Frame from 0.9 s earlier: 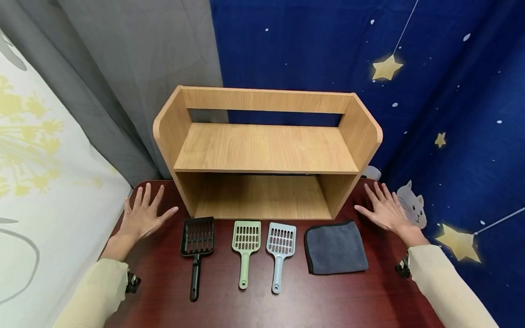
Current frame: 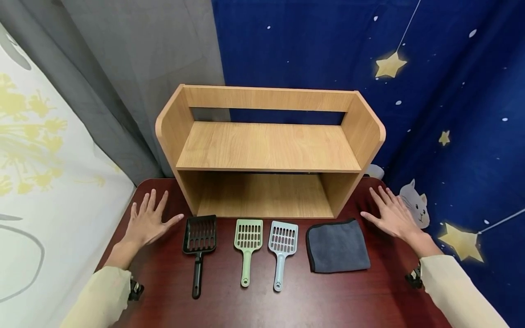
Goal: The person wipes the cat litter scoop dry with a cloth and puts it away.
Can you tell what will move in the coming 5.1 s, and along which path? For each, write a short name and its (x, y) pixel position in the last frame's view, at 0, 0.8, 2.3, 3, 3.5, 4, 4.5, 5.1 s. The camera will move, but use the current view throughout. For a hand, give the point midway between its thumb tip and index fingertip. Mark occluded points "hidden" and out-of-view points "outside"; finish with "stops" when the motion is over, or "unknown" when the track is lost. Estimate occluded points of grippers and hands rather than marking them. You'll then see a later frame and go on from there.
black litter scoop: (199, 243) (199, 243) (199, 243) (200, 245) (201, 245) (201, 244) (205, 233) (234, 224)
dark gray cloth: (338, 247) (338, 247) (338, 247) (336, 248) (339, 245) (340, 238) (336, 233) (336, 232)
left hand: (168, 204) (179, 225) (189, 251) (183, 253) (181, 255) (182, 256) (186, 243) (212, 228)
right hand: (364, 201) (348, 225) (309, 234) (310, 231) (320, 222) (331, 213) (333, 208) (335, 212)

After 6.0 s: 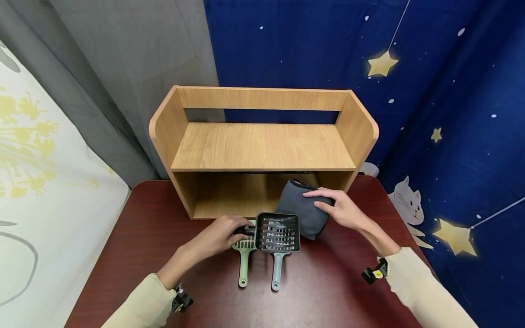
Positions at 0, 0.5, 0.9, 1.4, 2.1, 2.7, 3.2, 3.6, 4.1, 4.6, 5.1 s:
black litter scoop: (268, 232) (280, 237) (267, 234) (278, 238) (263, 225) (271, 222) (274, 221) (275, 220) (272, 220) (275, 215) (271, 216)
dark gray cloth: (303, 209) (281, 209) (299, 212) (281, 211) (316, 211) (294, 217) (300, 211) (301, 208) (297, 206) (306, 207) (310, 207)
left hand: (245, 233) (257, 236) (245, 235) (256, 236) (241, 227) (255, 225) (261, 224) (261, 224) (260, 224) (253, 220) (248, 218)
right hand: (304, 201) (282, 206) (298, 208) (281, 208) (314, 194) (276, 207) (277, 214) (275, 212) (275, 213) (300, 198) (315, 194)

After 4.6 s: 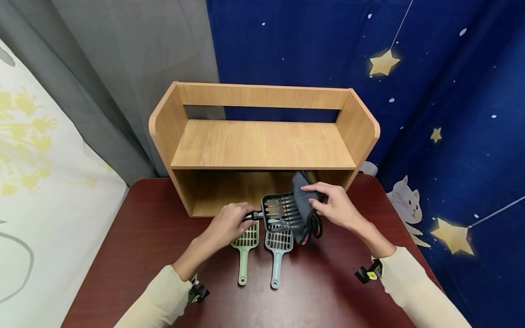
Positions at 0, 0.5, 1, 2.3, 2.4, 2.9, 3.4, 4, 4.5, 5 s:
black litter scoop: (276, 213) (272, 214) (277, 214) (280, 218) (282, 218) (272, 217) (263, 215) (261, 210) (270, 204) (266, 209)
dark gray cloth: (307, 206) (310, 206) (304, 205) (284, 203) (277, 200) (302, 208) (314, 213) (301, 220) (287, 220) (301, 213)
left hand: (254, 218) (248, 216) (253, 216) (255, 218) (258, 218) (246, 216) (239, 217) (241, 221) (253, 219) (247, 224)
right hand: (300, 196) (316, 192) (309, 190) (295, 192) (290, 192) (306, 197) (322, 199) (296, 225) (277, 225) (296, 211)

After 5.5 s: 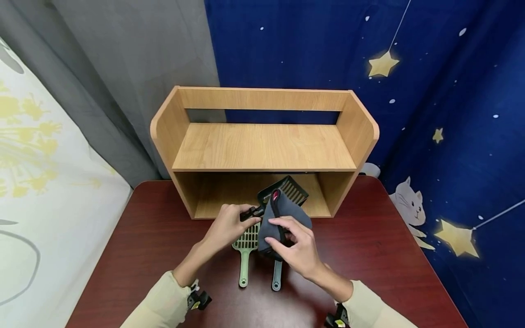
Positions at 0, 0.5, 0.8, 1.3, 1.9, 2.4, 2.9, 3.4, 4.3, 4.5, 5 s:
black litter scoop: (267, 200) (265, 210) (263, 212) (254, 189) (226, 142) (216, 141) (219, 138) stops
dark gray cloth: (283, 221) (300, 216) (305, 216) (319, 220) (335, 229) (346, 231) stops
left hand: (255, 217) (247, 225) (242, 229) (231, 201) (210, 160) (201, 157) (206, 152) (214, 149) (199, 144) (191, 156) (199, 205)
right hand: (265, 230) (295, 214) (308, 211) (326, 213) (343, 219) (350, 218) stops

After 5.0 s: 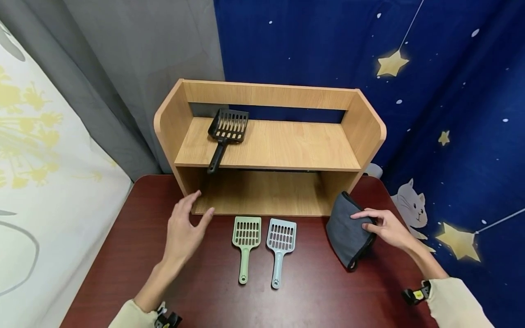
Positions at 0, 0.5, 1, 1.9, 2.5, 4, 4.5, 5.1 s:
green litter scoop: (246, 241) (246, 241) (246, 241) (243, 238) (239, 238) (284, 241) stops
dark gray cloth: (349, 231) (349, 231) (348, 232) (347, 232) (348, 234) (295, 211) (286, 208) (288, 206)
left hand: (201, 201) (232, 236) (240, 244) (227, 245) (223, 246) (264, 239) stops
right hand: (353, 222) (348, 223) (346, 223) (345, 226) (344, 228) (298, 210) (291, 208) (291, 205)

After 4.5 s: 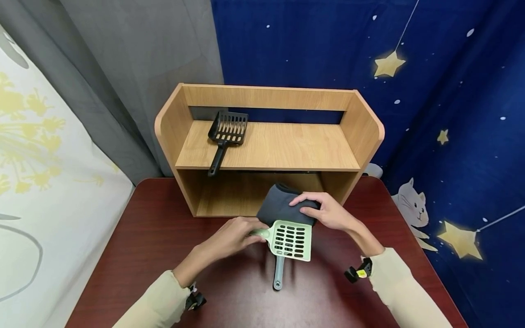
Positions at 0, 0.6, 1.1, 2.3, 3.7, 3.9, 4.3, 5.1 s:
green litter scoop: (282, 239) (285, 238) (279, 236) (274, 227) (269, 224) (274, 223) stops
dark gray cloth: (286, 209) (288, 207) (297, 211) (300, 216) (294, 213) (302, 210) (302, 217) (313, 211)
left hand: (263, 238) (266, 238) (260, 236) (255, 230) (260, 227) (259, 226) (256, 227) (253, 229)
right hand: (291, 209) (291, 206) (299, 208) (291, 209) (272, 220) (281, 217) (296, 212) (310, 202)

